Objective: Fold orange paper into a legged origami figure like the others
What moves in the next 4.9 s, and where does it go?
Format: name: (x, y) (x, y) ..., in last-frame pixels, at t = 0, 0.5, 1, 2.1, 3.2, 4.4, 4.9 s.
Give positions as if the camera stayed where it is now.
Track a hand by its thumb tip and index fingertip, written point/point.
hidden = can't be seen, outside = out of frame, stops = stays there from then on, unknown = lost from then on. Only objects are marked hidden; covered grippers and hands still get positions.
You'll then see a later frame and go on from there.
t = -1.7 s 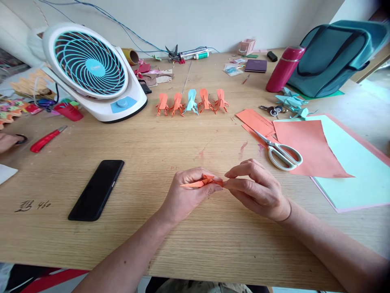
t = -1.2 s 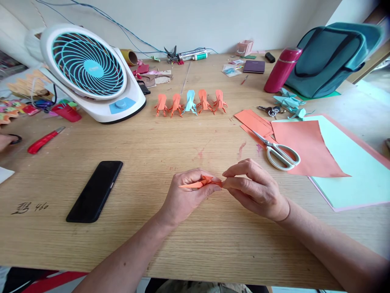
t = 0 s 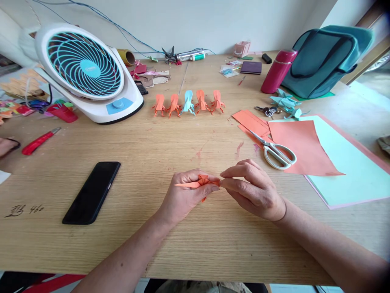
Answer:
left hand: (226, 188)/(220, 183) (226, 189)/(219, 184) (222, 187)/(218, 187) (223, 186)/(222, 186) (220, 184)/(220, 183) (218, 184)/(217, 185) (215, 183)/(216, 184)

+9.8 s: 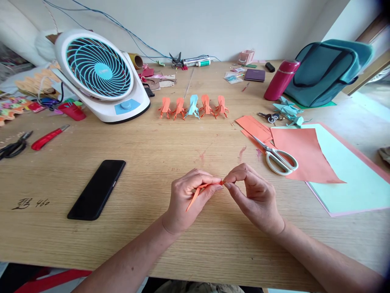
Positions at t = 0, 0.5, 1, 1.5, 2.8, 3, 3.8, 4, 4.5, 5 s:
left hand: (221, 186)/(222, 185) (220, 186)/(222, 186) (220, 185)/(221, 187) (223, 187)/(225, 186) (218, 184)/(221, 186) (216, 183)/(218, 188) (214, 178)/(218, 180) (217, 180)/(222, 181) stops
right hand: (227, 183)/(227, 188) (227, 183)/(228, 188) (227, 183)/(227, 188) (227, 184)/(227, 189) (226, 182)/(228, 187) (225, 182)/(226, 187) (226, 181)/(225, 175) (227, 180)/(226, 182) (222, 184)/(223, 180) (223, 184)/(223, 185)

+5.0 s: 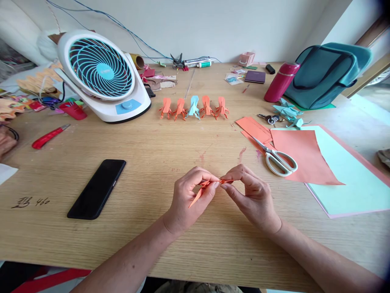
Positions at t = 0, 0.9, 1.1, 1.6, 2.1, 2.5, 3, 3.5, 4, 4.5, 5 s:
partly folded orange origami figure: (205, 184) (205, 185) (203, 186) (204, 186) (205, 192) (207, 182) (208, 186) (207, 181) (208, 175) stops
left hand: (215, 181)/(219, 186) (218, 183)/(221, 184) (220, 185)/(219, 186) (219, 184)/(220, 185) (218, 185)/(217, 193) (216, 181)/(218, 183) (219, 185)/(221, 186) (219, 183)/(220, 180) (215, 177)/(218, 179) (216, 180)/(221, 181) (216, 176)/(210, 178)
right hand: (222, 185)/(223, 185) (225, 181)/(225, 185) (225, 182)/(223, 186) (225, 183)/(224, 187) (224, 184)/(224, 189) (226, 179)/(225, 181) (223, 182)/(226, 187) (225, 179)/(225, 185) (224, 179)/(222, 177) (230, 175)/(224, 183) (215, 185)/(215, 188)

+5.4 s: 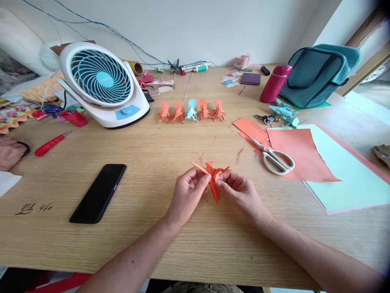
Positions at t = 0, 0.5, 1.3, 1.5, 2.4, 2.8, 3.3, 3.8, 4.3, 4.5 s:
partly folded orange origami figure: (213, 176) (216, 177) (220, 179) (222, 180) (221, 177) (222, 176) (220, 177) (217, 178) (217, 181) (216, 183)
left hand: (212, 174)/(212, 178) (218, 182)/(215, 182) (219, 184)/(211, 187) (220, 184)/(214, 186) (222, 182)/(216, 186) (220, 183)/(217, 185) (221, 181)/(216, 182) (217, 178)/(213, 183) (216, 184)/(212, 186) (210, 184)/(209, 186)
right hand: (216, 181)/(217, 184) (219, 181)/(220, 185) (218, 186)/(217, 184) (219, 184)/(218, 183) (217, 186)/(219, 188) (218, 182)/(221, 188) (218, 184)/(218, 186) (218, 184)/(216, 192) (220, 181)/(222, 185) (219, 181)/(217, 183)

